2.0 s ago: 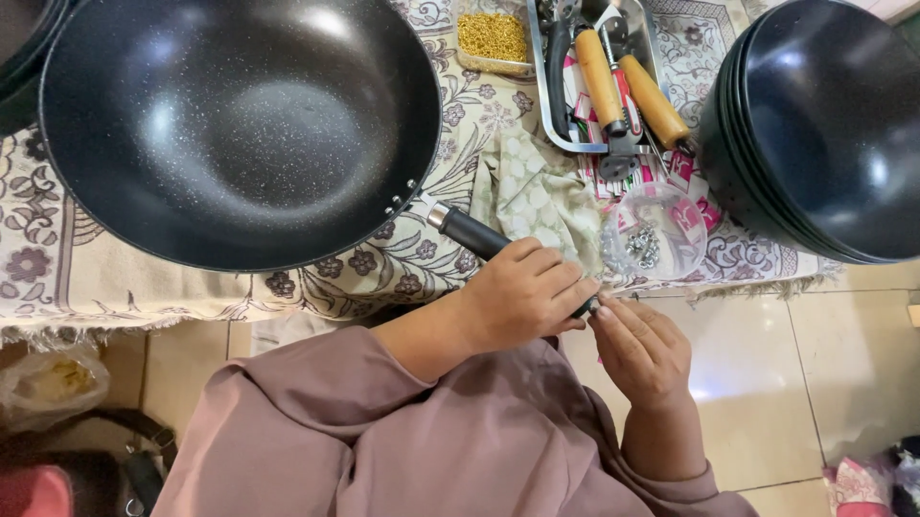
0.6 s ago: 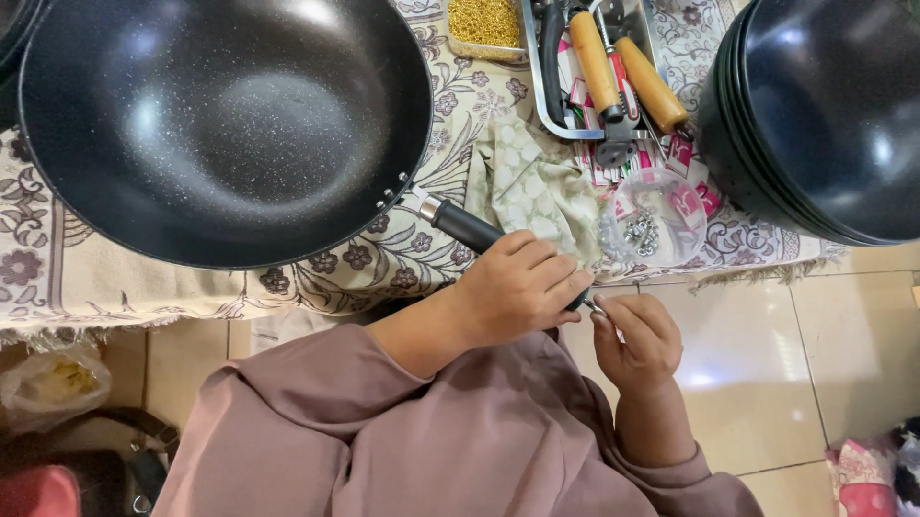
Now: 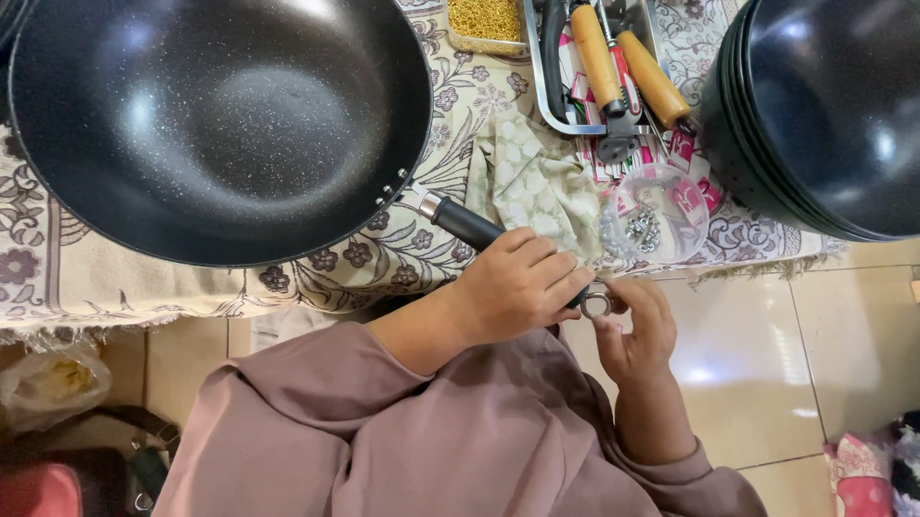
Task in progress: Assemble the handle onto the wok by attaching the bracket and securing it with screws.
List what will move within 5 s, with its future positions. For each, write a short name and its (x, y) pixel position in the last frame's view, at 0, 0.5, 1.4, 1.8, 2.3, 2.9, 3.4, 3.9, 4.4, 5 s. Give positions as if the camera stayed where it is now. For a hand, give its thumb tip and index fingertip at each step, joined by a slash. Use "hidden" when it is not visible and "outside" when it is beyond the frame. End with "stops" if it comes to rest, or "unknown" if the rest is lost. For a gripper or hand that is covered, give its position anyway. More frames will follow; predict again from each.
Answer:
black speckled wok with handle: (221, 106) (218, 109) (221, 113) (229, 115) (231, 117) (230, 119) (234, 115) (232, 118) (234, 120) (247, 128)
silver ring-head screw: (595, 304) (595, 305) (596, 306) (602, 304) (604, 304) (603, 303) (604, 303) (608, 310) (611, 318) (611, 329)
left hand: (594, 313)/(590, 269) (590, 311)/(590, 270) (591, 319)/(584, 275) (565, 295)/(563, 259) (573, 302)/(563, 257) (562, 310)/(574, 266) (557, 292)/(574, 261) (555, 292)/(574, 261) (576, 300)/(579, 278) (576, 315)/(584, 279)
right hand: (594, 315)/(607, 283) (586, 321)/(603, 288) (589, 326)/(597, 291) (609, 311)/(600, 303) (571, 335)/(617, 295) (583, 310)/(601, 292) (625, 299)/(604, 309) (567, 298)/(585, 281) (579, 317)/(583, 294) (596, 337)/(617, 318)

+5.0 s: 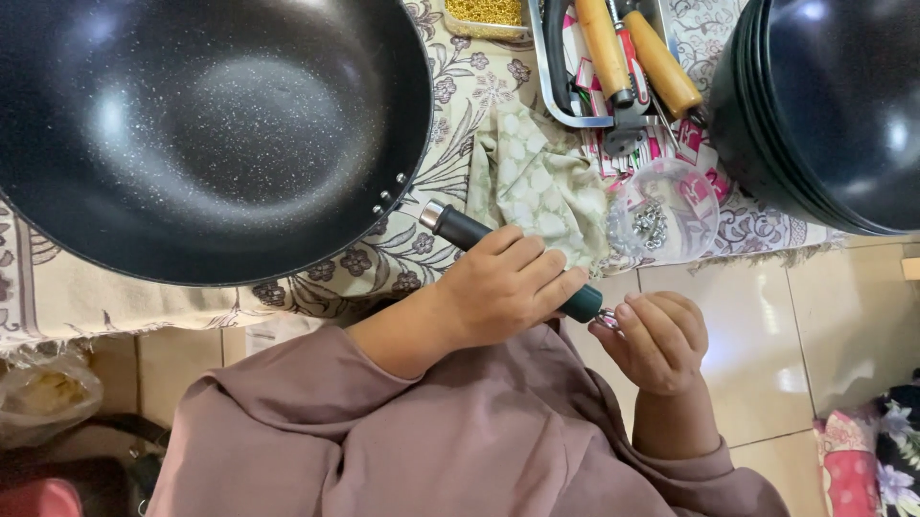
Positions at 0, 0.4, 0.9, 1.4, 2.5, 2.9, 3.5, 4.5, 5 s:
left hand: (575, 305)/(582, 269) (577, 305)/(583, 265) (580, 305)/(586, 263) (579, 305)/(584, 263) (576, 304)/(576, 263) (578, 311)/(570, 265) (579, 310)/(572, 259) stops
right hand: (594, 326)/(616, 307) (592, 330)/(620, 298) (621, 287)/(595, 322) (597, 320)/(609, 298) (597, 319)/(616, 294) (607, 319)/(606, 302) (593, 325)/(622, 284) (629, 300)/(606, 320) (610, 304)/(620, 295)

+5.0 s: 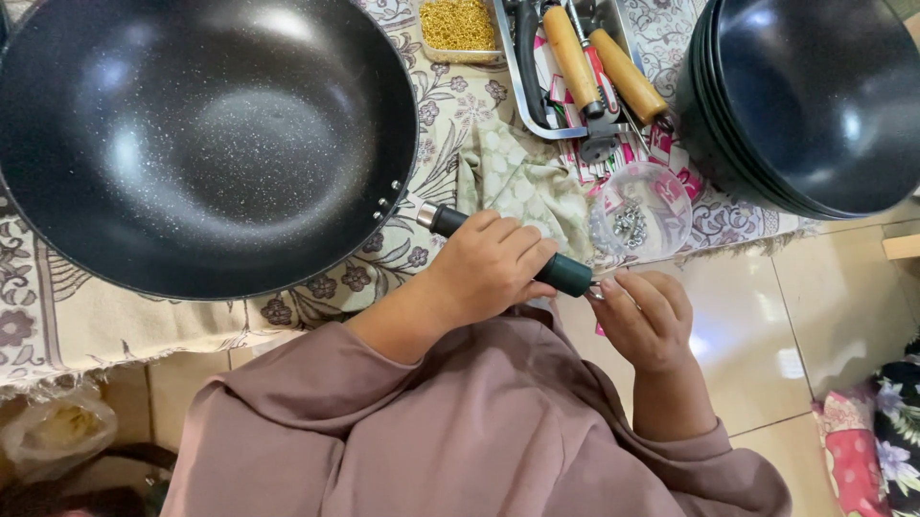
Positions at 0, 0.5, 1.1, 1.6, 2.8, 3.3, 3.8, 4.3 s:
right hand: (592, 292)/(600, 282) (588, 296)/(600, 275) (602, 288)/(592, 299) (602, 286)/(607, 268) (600, 284)/(591, 277) (581, 296)/(584, 295) (580, 298)/(589, 290) (601, 289)/(594, 275)

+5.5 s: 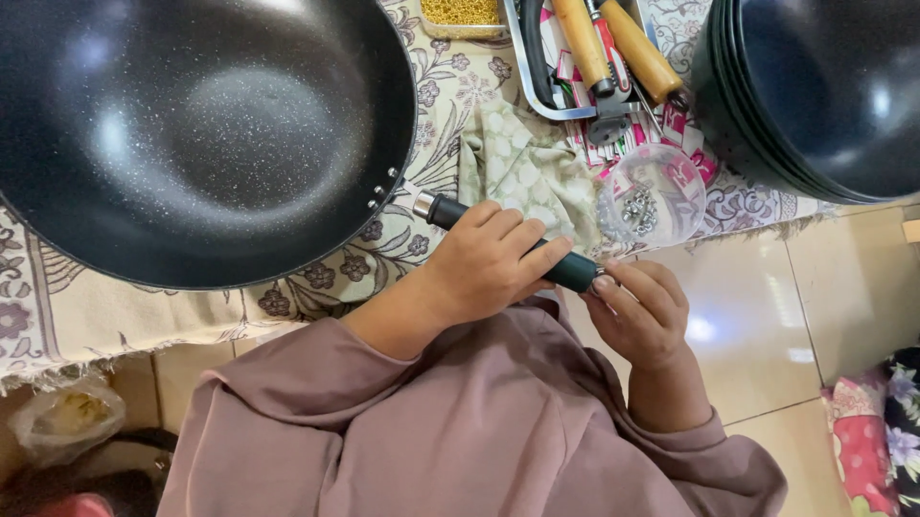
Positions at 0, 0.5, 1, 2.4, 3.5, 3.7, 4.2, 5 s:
black speckled wok with handle: (197, 115) (197, 116) (204, 118) (211, 122) (202, 135) (200, 136) (188, 136) (204, 146)
left hand: (564, 279)/(570, 238) (565, 278)/(571, 235) (567, 277)/(570, 234) (569, 277)/(567, 230) (538, 255)/(522, 217) (539, 260)/(522, 217) (557, 285)/(569, 231) (566, 289)/(548, 250)
right hand: (584, 287)/(593, 281) (607, 280)/(606, 264) (588, 288)/(590, 290) (594, 284)/(600, 286) (563, 280)/(586, 251) (563, 282)/(583, 251) (592, 276)/(607, 260) (587, 298)/(604, 273)

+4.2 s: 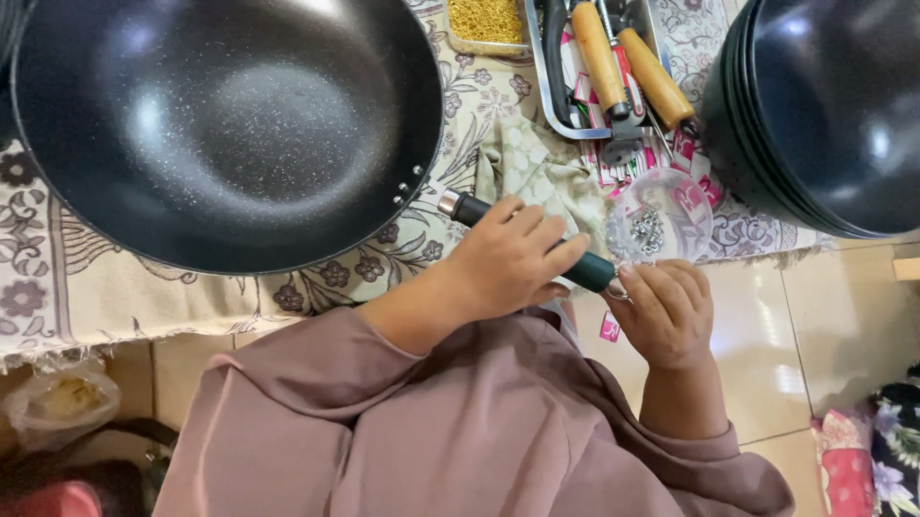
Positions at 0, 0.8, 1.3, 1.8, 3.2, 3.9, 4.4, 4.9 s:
black speckled wok with handle: (227, 113) (227, 129) (225, 129) (256, 118) (221, 143) (208, 156) (201, 158) (195, 170)
silver ring-head screw: (620, 287) (598, 303) (597, 309) hidden (628, 259) (628, 281) (629, 255) (629, 255)
left hand: (568, 289)/(587, 236) (577, 294)/(562, 254) (559, 302)/(570, 255) (407, 247)/(383, 193) (385, 240)/(401, 195) (462, 259)/(462, 211) (557, 266)/(550, 221) (564, 280)/(546, 198)
right hand: (603, 283)/(618, 268) (596, 305)/(614, 281) (596, 304)/(617, 284) (495, 282)/(509, 251) (614, 265)/(632, 245) (612, 284)/(623, 261) (586, 217)/(577, 186) (508, 74)/(500, 67)

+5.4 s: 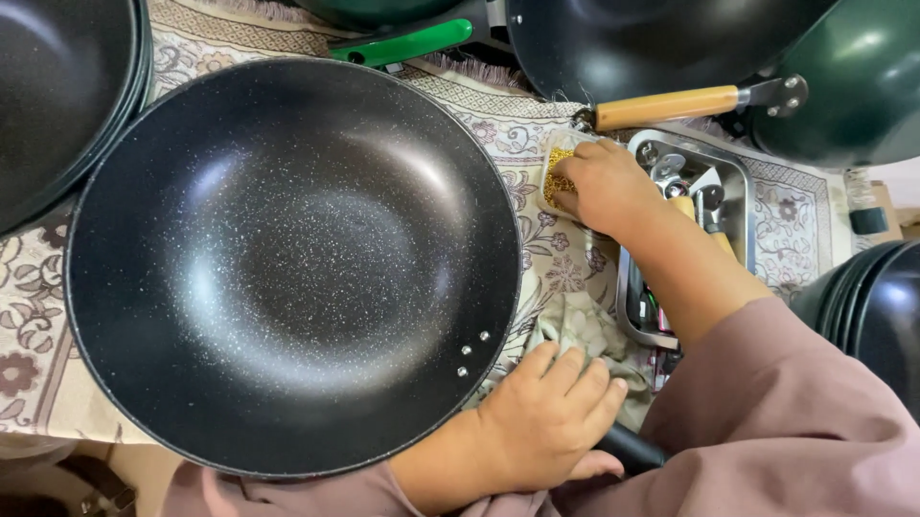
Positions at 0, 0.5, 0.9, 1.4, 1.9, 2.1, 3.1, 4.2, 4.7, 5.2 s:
black speckled wok with handle: (295, 267) (296, 267) (299, 267) (300, 263) (313, 241) (320, 232) (362, 149) stops
small gold ball chain: hidden hidden (619, 171) (622, 156) (653, 251) (680, 329) (670, 496) (640, 437) (620, 419) hidden
left hand: (625, 470)/(620, 381) (624, 472)/(620, 384) (626, 472)/(625, 385) (623, 469)/(621, 385) (636, 428)/(632, 386) (643, 427)/(638, 414) (650, 494)/(657, 480) (646, 431)/(646, 430) (637, 417)/(635, 415) (629, 434)/(629, 429)
right hand: (555, 198)/(558, 172) (604, 178)/(601, 181) (632, 171)/(622, 167) (639, 156)/(639, 163) (680, 247)/(680, 249) (716, 329)/(709, 336) (695, 508)/(690, 502) (655, 439)/(639, 407) (627, 422)/(622, 398) (605, 422)/(615, 405)

